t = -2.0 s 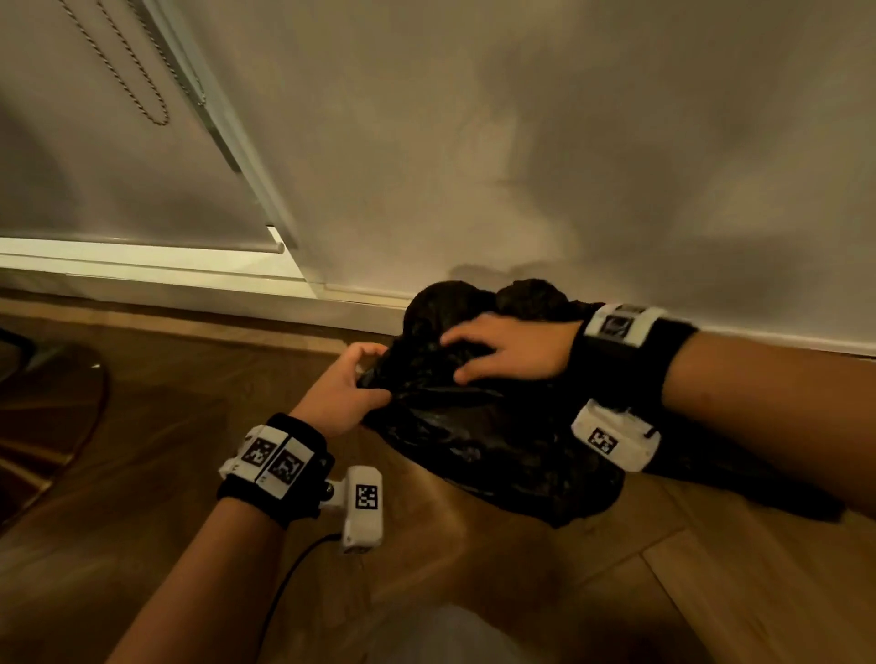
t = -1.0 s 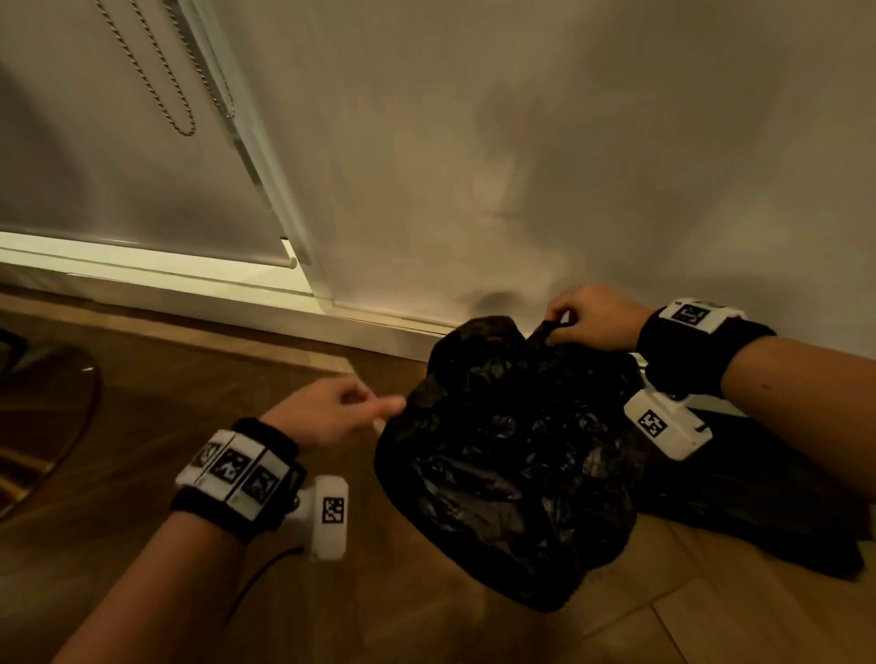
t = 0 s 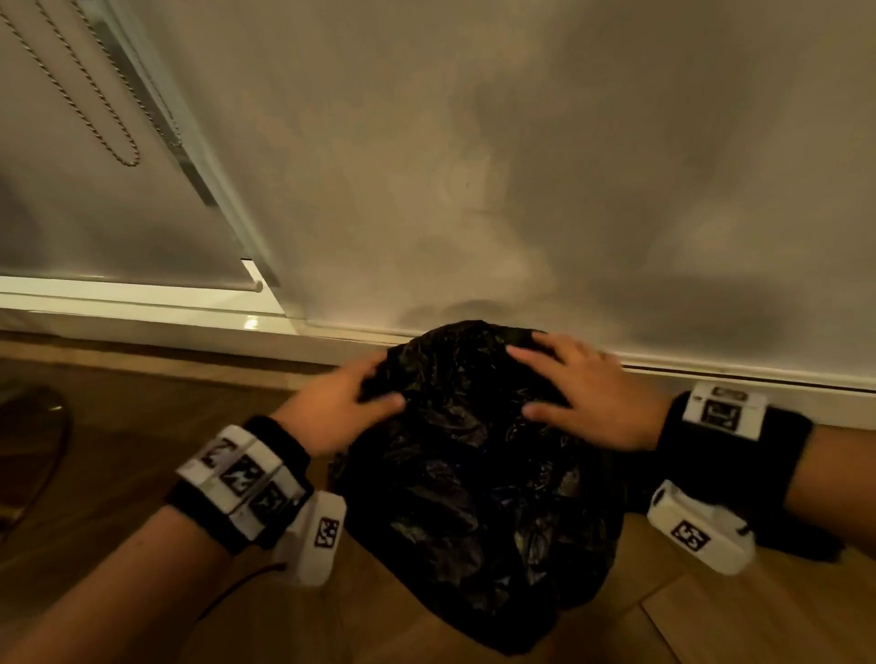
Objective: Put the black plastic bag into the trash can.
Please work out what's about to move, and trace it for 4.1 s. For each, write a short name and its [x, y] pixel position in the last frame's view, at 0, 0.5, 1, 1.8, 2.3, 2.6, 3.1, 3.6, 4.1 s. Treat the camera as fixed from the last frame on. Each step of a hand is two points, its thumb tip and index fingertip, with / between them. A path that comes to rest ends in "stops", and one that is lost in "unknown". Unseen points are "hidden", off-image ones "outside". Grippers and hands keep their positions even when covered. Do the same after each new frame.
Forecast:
black plastic trash bag: [479, 479] [502, 458] [494, 447] [476, 458] [467, 435] [465, 434] [496, 436] [489, 470] [487, 493]
left hand: [399, 398]/[390, 352] [426, 436]/[401, 404] [383, 416]/[403, 423] [418, 420]/[412, 364] [496, 551]/[503, 468] [439, 512]/[460, 501] [417, 491]/[448, 473] [498, 466]/[522, 435] [461, 530]/[463, 481]
right hand: [524, 406]/[512, 344] [514, 385]/[519, 313] [492, 498]/[476, 491] [544, 531]/[476, 484] [534, 508]/[504, 483] [572, 486]/[549, 481] [533, 562]/[504, 512] [542, 520]/[525, 495] [535, 517]/[551, 499]

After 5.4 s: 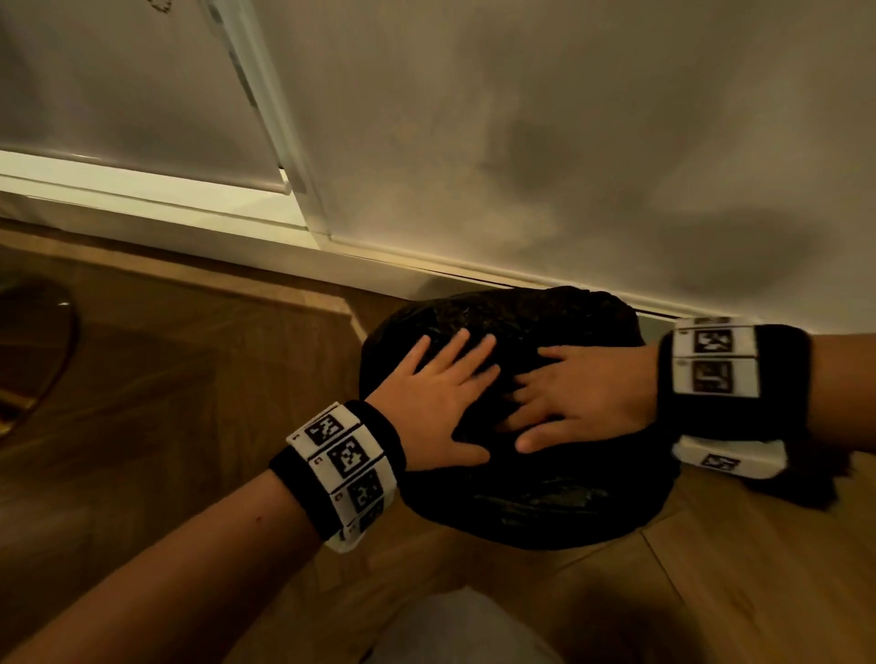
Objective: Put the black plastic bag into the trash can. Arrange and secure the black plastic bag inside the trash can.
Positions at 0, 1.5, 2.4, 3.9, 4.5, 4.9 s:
black plastic trash bag: [517, 418] [539, 406] [526, 424] [506, 392] [500, 358] [510, 356]
left hand: [494, 453]/[502, 362] [560, 486]/[495, 476] [516, 342]/[508, 321] [441, 334]/[422, 324] [371, 395]/[381, 420] [382, 389]/[407, 417]
right hand: [517, 441]/[493, 426] [600, 506]/[617, 489] [537, 337]/[524, 325] [529, 380]/[518, 379] [596, 375]/[620, 341] [600, 413]/[612, 437]

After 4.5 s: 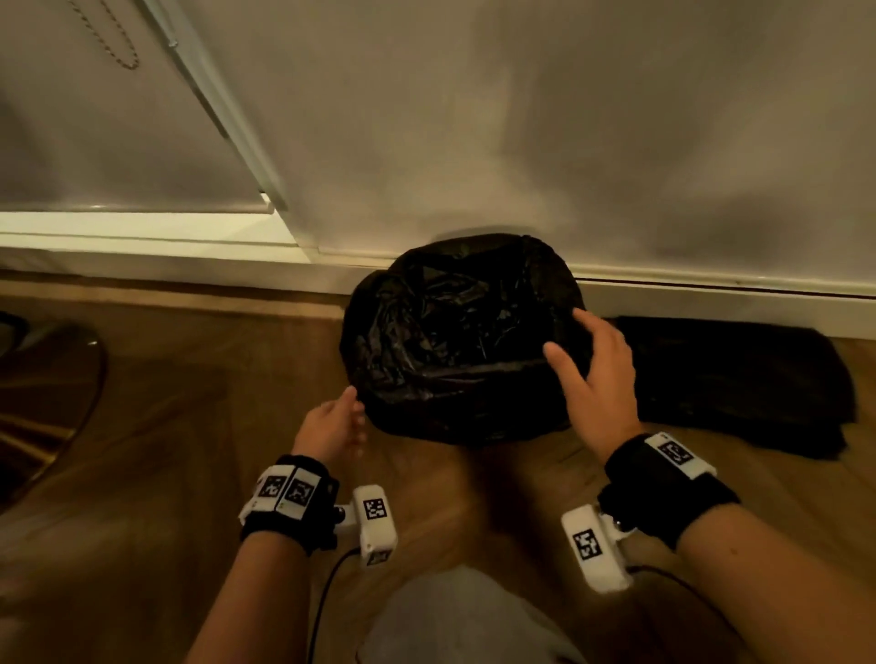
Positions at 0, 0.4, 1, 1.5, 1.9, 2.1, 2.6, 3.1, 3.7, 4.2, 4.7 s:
black plastic trash bag: [465, 340] [481, 338] [467, 334] [467, 332] [480, 331] [478, 335] [481, 331] [483, 320] [474, 314] stops
left hand: [353, 388]/[364, 411] [363, 383]/[394, 407] [392, 393]/[405, 396] [393, 396]/[411, 398] [410, 398]/[429, 396] [410, 393]/[430, 394] [423, 361]/[441, 387] [390, 384]/[415, 382] [376, 345]/[411, 350] [388, 356]/[412, 362] [392, 327]/[424, 342]
right hand: [552, 343]/[576, 309] [570, 382]/[593, 405] [574, 373]/[569, 374] [565, 374]/[554, 385] [574, 391]/[545, 381] [574, 374]/[538, 369] [574, 361]/[542, 359] [573, 358]/[540, 353] [586, 312]/[547, 321] [564, 291]/[553, 337] [583, 299]/[547, 314]

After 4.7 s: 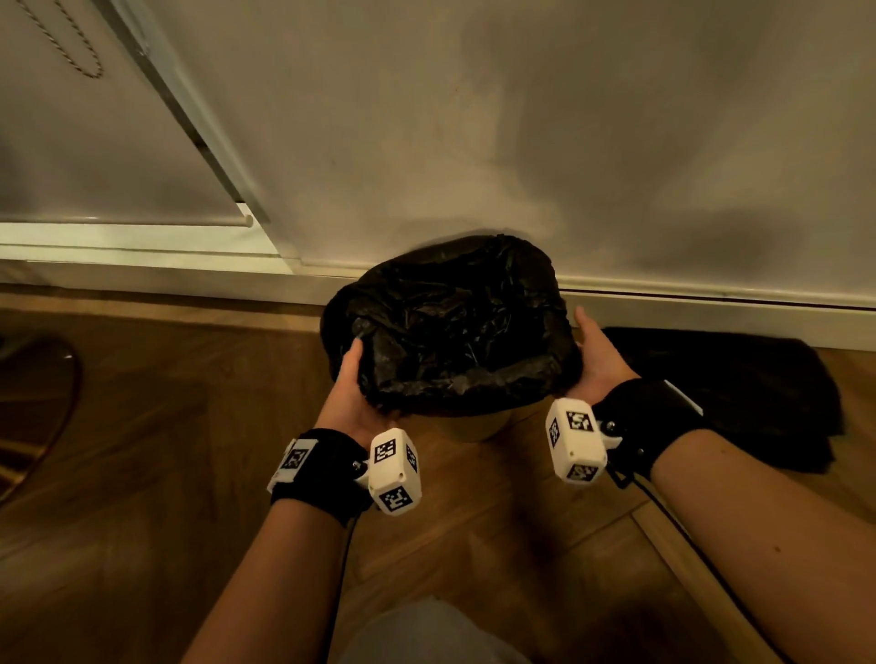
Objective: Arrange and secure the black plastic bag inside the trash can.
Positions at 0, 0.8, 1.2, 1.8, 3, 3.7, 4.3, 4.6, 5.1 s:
black plastic trash bag: [453, 327] [464, 327] [451, 340] [481, 344] [486, 343] [480, 327] [477, 326] [478, 322] [484, 324]
left hand: [371, 342]/[404, 356] [430, 377]/[450, 389] [425, 403]/[441, 404] [396, 364]/[438, 400] [439, 381]/[465, 394] [414, 373]/[455, 376] [400, 377]/[444, 386] [397, 369]/[445, 372] [431, 373]/[376, 333]
right hand: [566, 312]/[531, 328] [514, 347]/[564, 341] [545, 317]/[557, 314] [522, 386]/[523, 389] [572, 383]/[534, 379] [493, 394]/[482, 369] [496, 389]/[485, 372] [473, 410]/[464, 355] [464, 392]/[450, 375]

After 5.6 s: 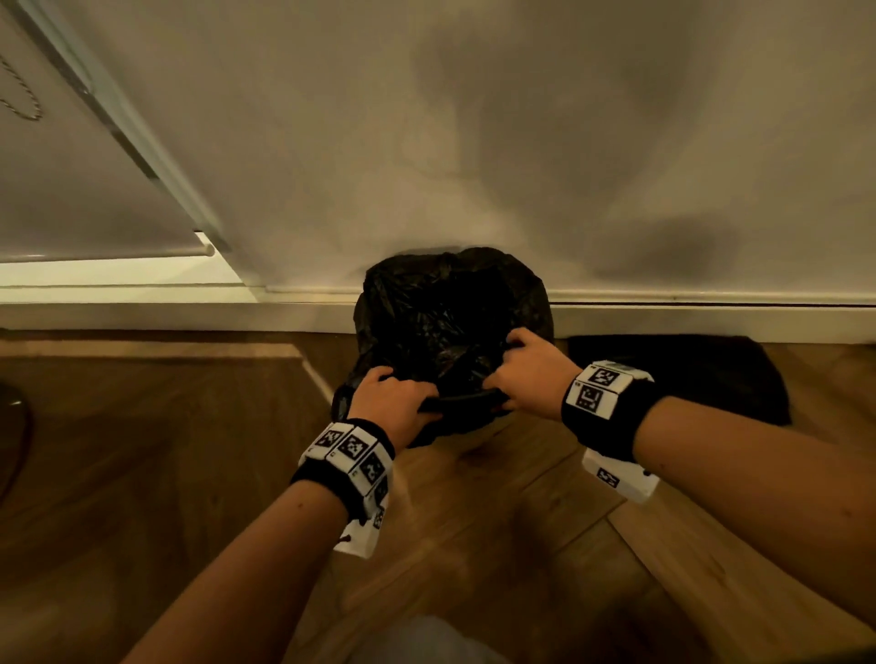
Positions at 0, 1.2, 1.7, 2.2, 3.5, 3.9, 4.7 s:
black plastic trash bag: [449, 340] [439, 337] [441, 339] [436, 334] [439, 349] [537, 456] [474, 395]
left hand: [444, 403]/[446, 393] [391, 377]/[441, 394] [387, 402]/[419, 400] [399, 383]/[427, 384] [424, 388]/[383, 357] [477, 439]/[464, 366] [428, 412]/[407, 371]
right hand: [498, 402]/[490, 389] [482, 358]/[477, 371] [520, 351]/[525, 369] [517, 355]/[517, 356] [458, 447]/[464, 433] [505, 438]/[510, 431] [481, 341]/[464, 336]

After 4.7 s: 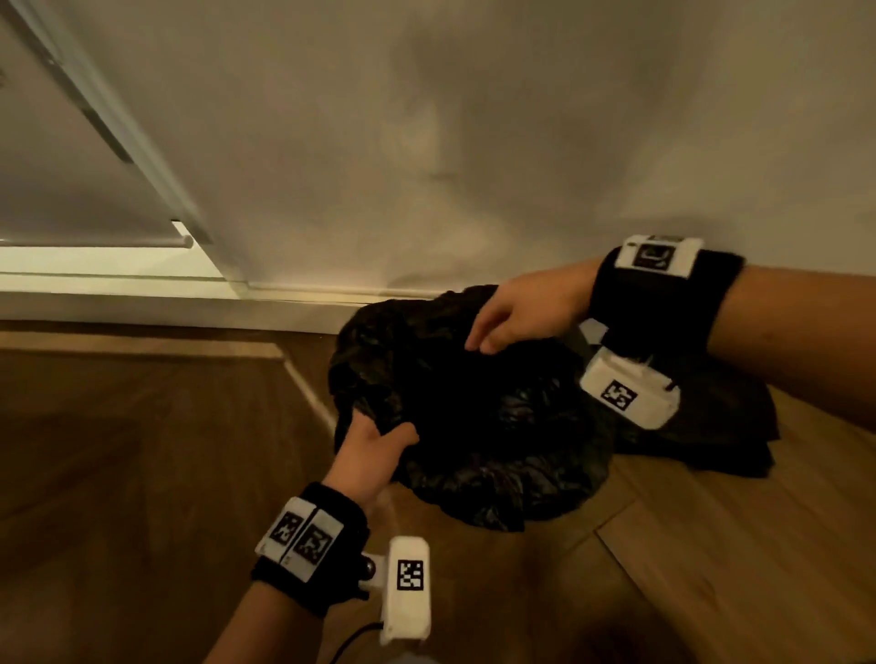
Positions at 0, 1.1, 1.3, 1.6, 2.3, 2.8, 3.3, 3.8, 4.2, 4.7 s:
black plastic trash bag: [468, 407] [448, 354] [443, 364] [455, 361] [467, 363] [469, 358] [469, 354] [473, 352] stops
left hand: [419, 424]/[398, 379] [406, 393]/[436, 402] [414, 423]/[433, 423] [441, 442]/[466, 442] [475, 457]/[469, 437] [443, 408]/[474, 415] [464, 441]/[471, 429] [457, 399]/[472, 405] [453, 412]/[470, 402] [418, 432]/[424, 426]
right hand: [480, 351]/[460, 345] [531, 375]/[546, 362] [533, 354]/[573, 325] [474, 386]/[516, 394] [484, 394]/[505, 390] [505, 409]/[488, 404] [501, 372]/[478, 386] [516, 386]/[502, 385] [510, 395]/[495, 387] [515, 407]/[490, 399]

